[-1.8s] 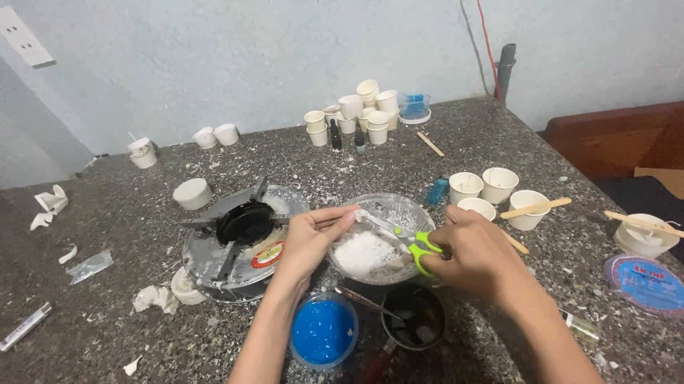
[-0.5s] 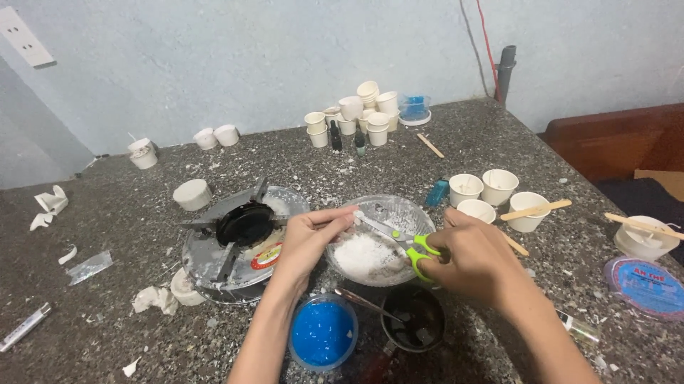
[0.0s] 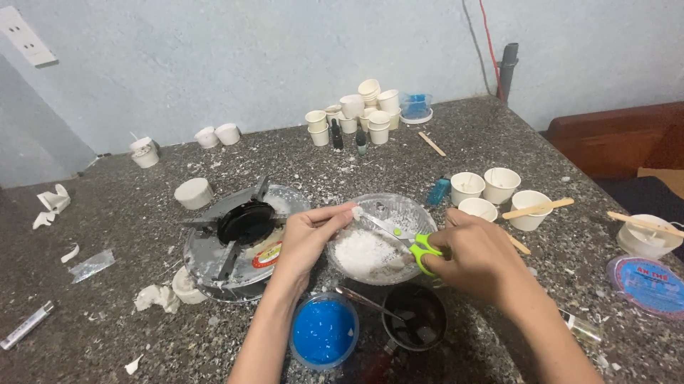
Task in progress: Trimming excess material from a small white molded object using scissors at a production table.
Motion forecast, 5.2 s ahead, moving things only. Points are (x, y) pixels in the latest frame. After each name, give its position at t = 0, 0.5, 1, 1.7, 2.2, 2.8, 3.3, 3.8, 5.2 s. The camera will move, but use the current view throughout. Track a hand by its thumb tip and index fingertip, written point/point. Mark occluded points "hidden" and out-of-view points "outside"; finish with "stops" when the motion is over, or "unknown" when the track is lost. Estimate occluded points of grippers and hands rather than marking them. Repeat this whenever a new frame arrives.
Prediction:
right hand: (427, 255)/(451, 270) (422, 262)/(448, 269) (424, 261)/(452, 270) (424, 256)/(450, 270) (422, 264)/(448, 267) (422, 263)/(449, 271) (424, 257)/(451, 272) (427, 268)/(456, 273) (423, 269)/(452, 275)

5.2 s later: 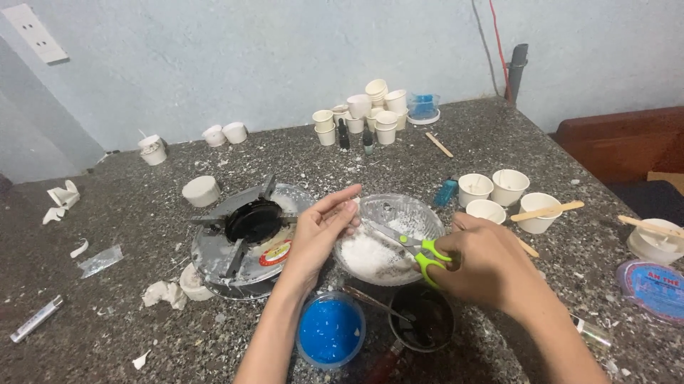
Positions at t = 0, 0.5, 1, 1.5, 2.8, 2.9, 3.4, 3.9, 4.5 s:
small white molded piece: (356, 203) (362, 208) (361, 208) (364, 207) (369, 210) stops
left hand: (356, 204)/(357, 189) (358, 205)/(363, 199) (357, 202)/(359, 198) (359, 205)/(364, 198) (369, 210)/(368, 202) stops

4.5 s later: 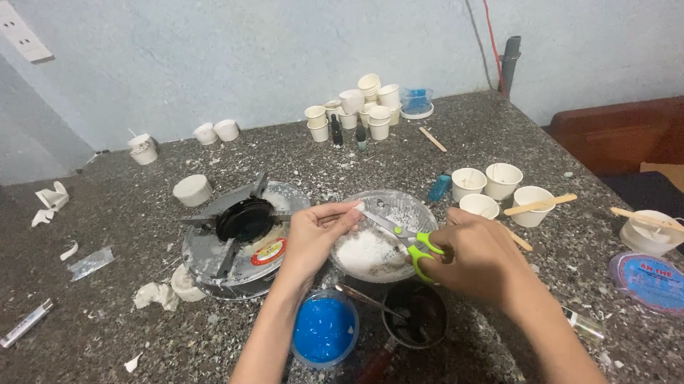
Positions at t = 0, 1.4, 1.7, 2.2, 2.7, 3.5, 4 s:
green-handled scissors: (406, 236) (407, 236) (407, 239) (409, 236) (425, 212) (409, 219) (410, 227)
right hand: (422, 262)/(451, 271) (423, 262)/(452, 272) (422, 260)/(455, 275) (428, 265)/(452, 279) (446, 234)/(445, 235) (432, 235)/(416, 211) (421, 258)/(418, 224)

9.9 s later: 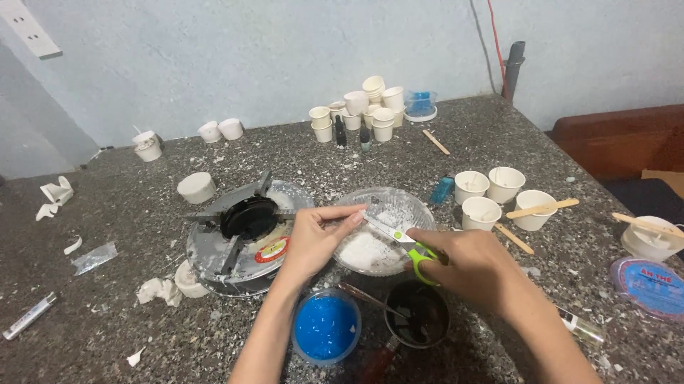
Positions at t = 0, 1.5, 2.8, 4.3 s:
right hand: (432, 261)/(415, 233) (418, 268)/(410, 237) (419, 268)/(410, 234) (428, 266)/(410, 238)

